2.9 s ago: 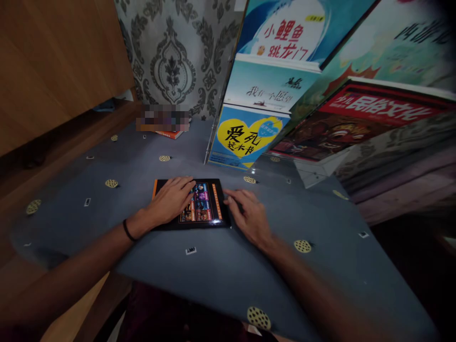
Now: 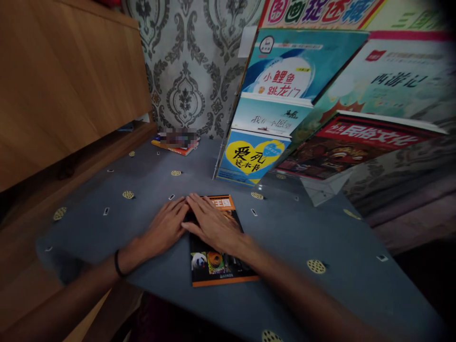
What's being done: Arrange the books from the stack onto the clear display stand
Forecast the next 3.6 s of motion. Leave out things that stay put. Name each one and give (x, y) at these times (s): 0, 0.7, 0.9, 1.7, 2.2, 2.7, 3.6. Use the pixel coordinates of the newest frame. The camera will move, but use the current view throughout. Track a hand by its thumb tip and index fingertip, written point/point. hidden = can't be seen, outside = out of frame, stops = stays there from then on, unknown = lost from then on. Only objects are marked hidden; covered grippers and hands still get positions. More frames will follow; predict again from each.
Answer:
black and orange animal book with lion cover: (219, 238) (219, 240) (219, 240) (203, 240) (204, 235) stops
left hand: (189, 221)/(193, 206) (193, 221)/(193, 207) (193, 221)/(193, 206) (220, 228)/(226, 218) (231, 253)/(235, 237) (235, 301)/(237, 247) (212, 326)/(225, 298)
right hand: (181, 225)/(183, 199) (208, 212)/(208, 197) (220, 209)/(217, 198) (238, 206)/(226, 200) (232, 210)/(224, 202) (230, 210)/(224, 205) (230, 217)/(222, 211)

